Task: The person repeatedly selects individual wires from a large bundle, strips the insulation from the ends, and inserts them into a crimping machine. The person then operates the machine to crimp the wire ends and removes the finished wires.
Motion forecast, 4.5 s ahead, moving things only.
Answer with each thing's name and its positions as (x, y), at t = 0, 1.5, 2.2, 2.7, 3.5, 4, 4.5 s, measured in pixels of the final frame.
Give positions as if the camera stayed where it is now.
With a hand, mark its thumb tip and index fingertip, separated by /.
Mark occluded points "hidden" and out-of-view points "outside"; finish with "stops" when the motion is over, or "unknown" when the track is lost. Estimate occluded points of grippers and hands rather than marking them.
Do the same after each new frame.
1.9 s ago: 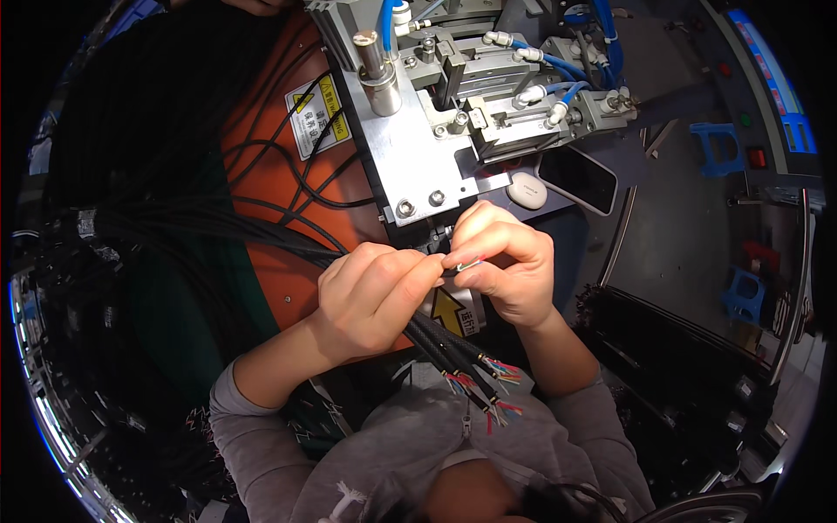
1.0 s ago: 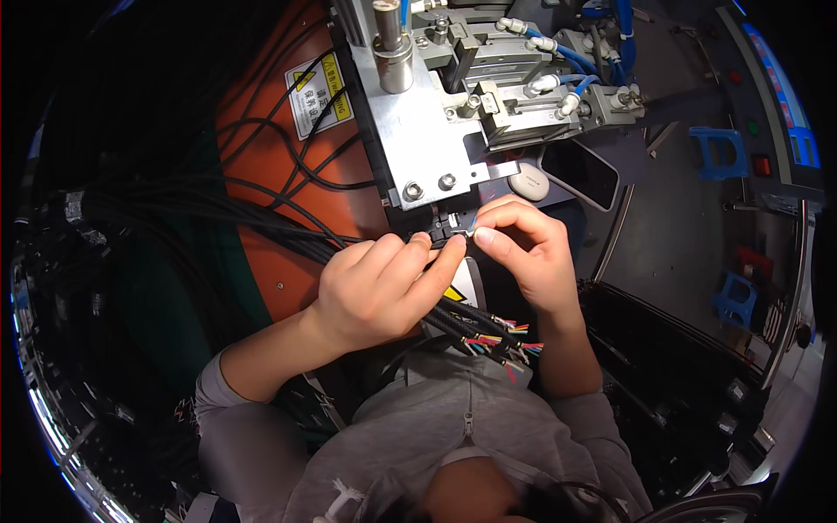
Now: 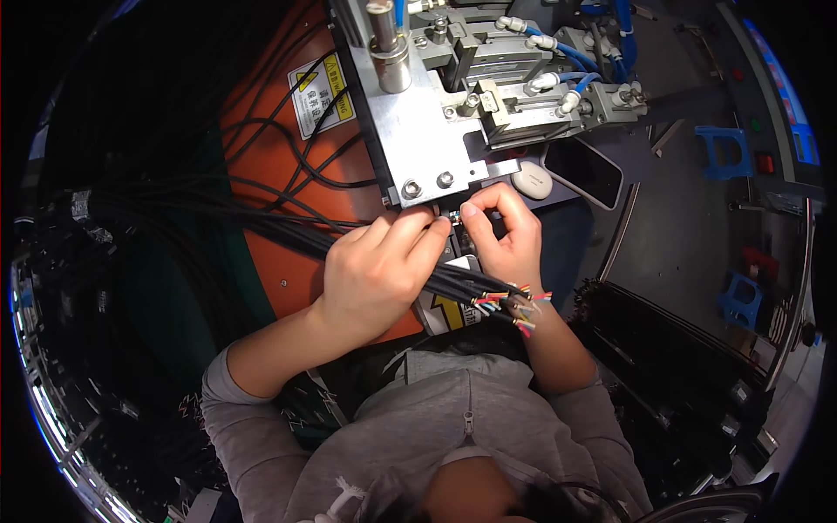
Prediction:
bunch of black cables with colored wire ends: (451, 282) (443, 320) (456, 295) (450, 284) (427, 283) (432, 307) (432, 318)
left hand: (419, 249)/(434, 220) (428, 260)/(433, 253) (421, 260)/(450, 224) (423, 252)/(440, 225) (422, 262)/(429, 238) (437, 275)/(442, 246) (438, 264)/(437, 252)
right hand: (463, 209)/(471, 210) (457, 239)/(474, 232) (468, 219)/(478, 220) (467, 213)/(468, 222) (480, 276)/(484, 257) (444, 270)/(460, 243) (450, 256)/(463, 235)

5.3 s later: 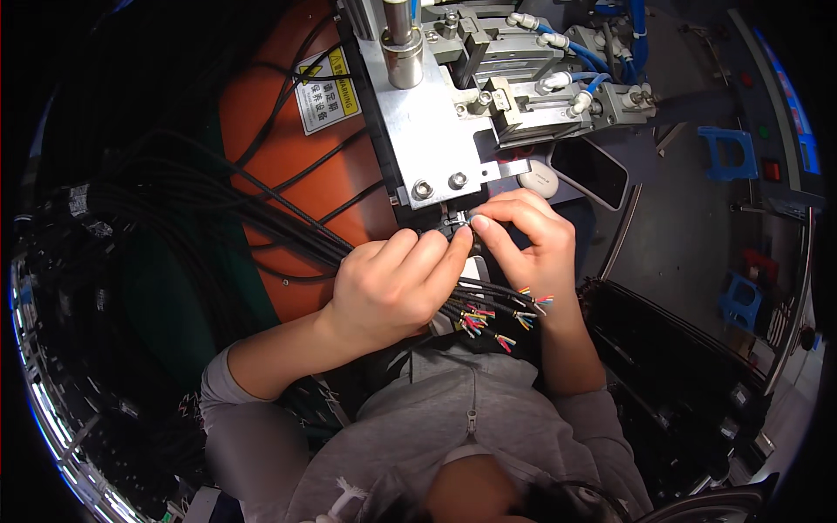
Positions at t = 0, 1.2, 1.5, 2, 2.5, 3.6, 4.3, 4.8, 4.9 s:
bunch of black cables with colored wire ends: (460, 298) (462, 270) (446, 289) (273, 299) (362, 347) (440, 321) (465, 304) (457, 286) (460, 282)
left hand: (436, 261)/(461, 232) (436, 242)/(461, 214) (415, 256)/(438, 227) (299, 245)/(370, 194) (416, 332)/(427, 267) (439, 254)/(439, 248) (434, 252)/(458, 225) stops
right hand: (477, 221)/(483, 213) (475, 206)/(479, 206) (468, 204)/(470, 208) (359, 271)/(358, 230) (445, 288)/(455, 270) (467, 236)/(488, 231) (477, 219)/(482, 221) (472, 210)/(470, 214) (473, 209)/(469, 214)

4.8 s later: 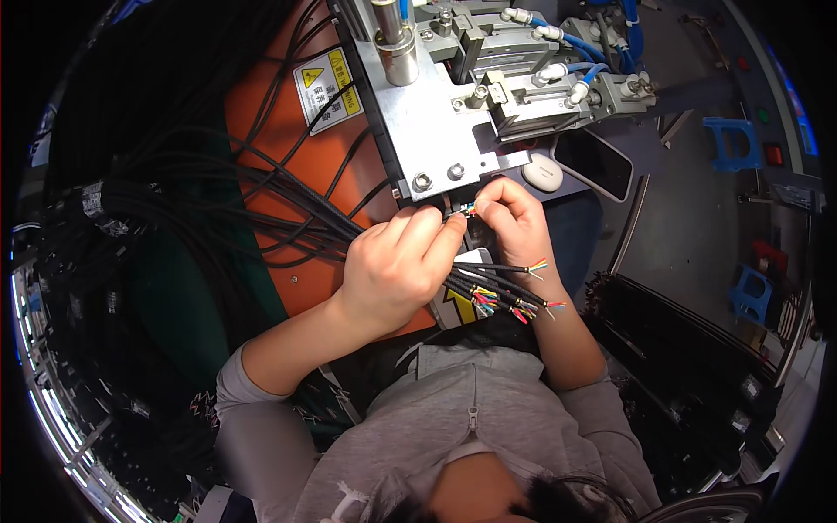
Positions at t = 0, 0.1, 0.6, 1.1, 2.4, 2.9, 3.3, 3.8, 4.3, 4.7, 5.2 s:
bunch of black cables with colored wire ends: (464, 278) (467, 275) (461, 267) (457, 268) (426, 271) (423, 272) (423, 275) (437, 266) (430, 243) (447, 257) (458, 285)
left hand: (441, 245)/(457, 215) (444, 242)/(458, 215) (437, 238)/(454, 214) (435, 240)/(456, 213) (426, 230)/(419, 217) (424, 231)/(416, 218) (426, 233)/(418, 218) (445, 239)/(441, 219) (426, 228)/(444, 202) (451, 247)/(455, 222) (443, 271)/(465, 238)

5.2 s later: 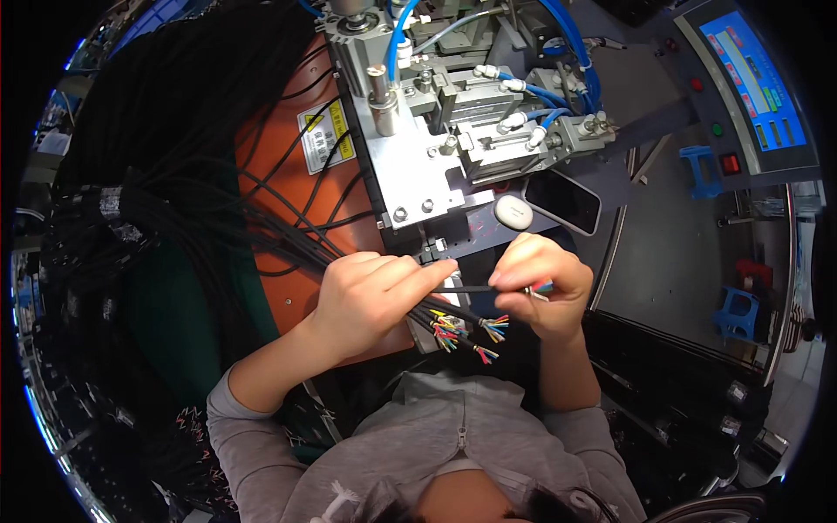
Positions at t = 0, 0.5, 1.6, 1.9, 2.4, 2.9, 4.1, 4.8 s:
bunch of black cables with colored wire ends: (432, 307) (411, 332) (432, 332) (431, 332) (441, 329) (449, 313) (436, 294) (424, 289)
left hand: (420, 299)/(438, 268) (433, 297)/(429, 273) (416, 286)/(427, 271) (416, 296)/(430, 259) (423, 287)/(445, 259) (412, 281)/(437, 249) (413, 271)/(425, 250) (418, 282)/(429, 265)
right hand: (487, 305)/(499, 280) (437, 287)/(455, 262) (448, 258)/(461, 254) (465, 265)/(469, 268) (462, 261)/(468, 257) (455, 248)/(460, 247) (452, 234)/(458, 239) (437, 291)/(450, 276)

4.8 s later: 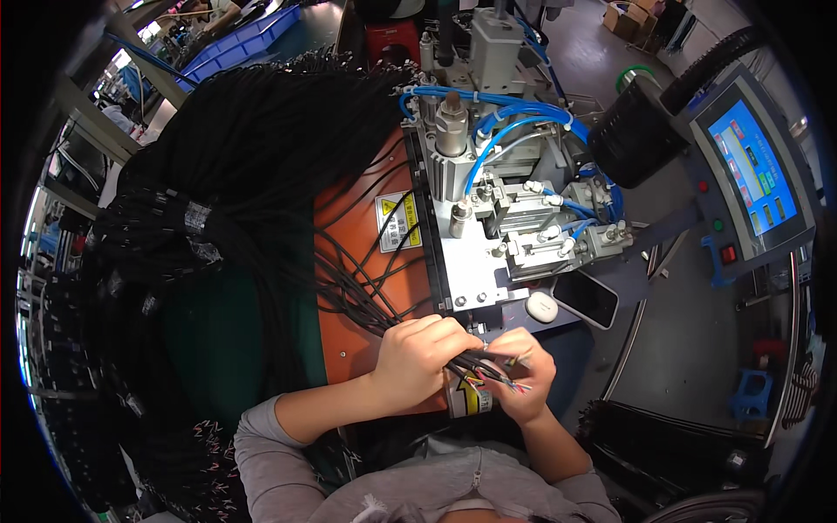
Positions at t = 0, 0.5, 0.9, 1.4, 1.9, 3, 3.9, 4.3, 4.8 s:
bunch of black cables with colored wire ends: (464, 362) (456, 385) (447, 385) (460, 394) (474, 392) (464, 378) (460, 384) (450, 389) (445, 377)
left hand: (459, 356)/(471, 343) (476, 363)/(478, 336) (471, 354)/(465, 342) (462, 358)/(463, 353) (467, 360)/(487, 344) (452, 347)/(466, 331) (477, 375)/(481, 346) (470, 359)/(467, 347) (473, 361)/(467, 341)
right hand: (474, 365)/(488, 353) (489, 350)/(492, 340) (480, 342)/(497, 331) (480, 340)/(493, 337) (498, 334)/(499, 332) (486, 320)/(489, 322) (484, 364)/(488, 347) (497, 341)/(486, 341) (476, 345)/(487, 334)

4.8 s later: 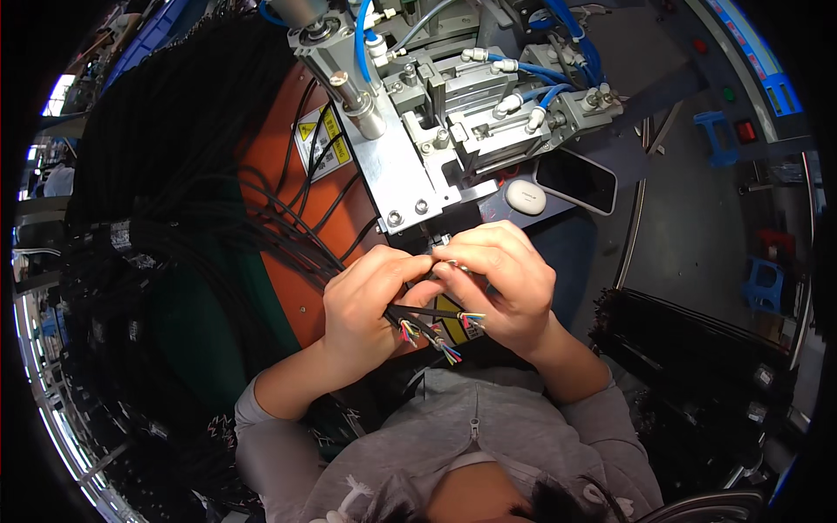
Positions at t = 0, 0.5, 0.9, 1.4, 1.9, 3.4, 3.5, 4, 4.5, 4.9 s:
bunch of black cables with colored wire ends: (408, 316) (409, 333) (406, 337) (422, 325) (452, 318) (472, 295) (486, 284) (495, 259) (488, 261) (468, 255)
left hand: (442, 287)/(428, 264) (431, 281)/(424, 270) (430, 281)/(420, 269) (433, 287)/(434, 257) (425, 281)/(442, 251) (434, 274)/(435, 253) (448, 266)/(443, 258) (465, 249)/(456, 245) (446, 255)/(437, 251) (451, 247)/(439, 246)
right hand: (438, 268)/(446, 253) (445, 272)/(450, 259) (443, 270)/(443, 261) (462, 258)/(466, 250) (465, 237)/(470, 236) (466, 258)/(462, 231) (476, 251)/(470, 225) (491, 235)/(484, 207) (497, 227)/(488, 210) (502, 257)/(497, 246)

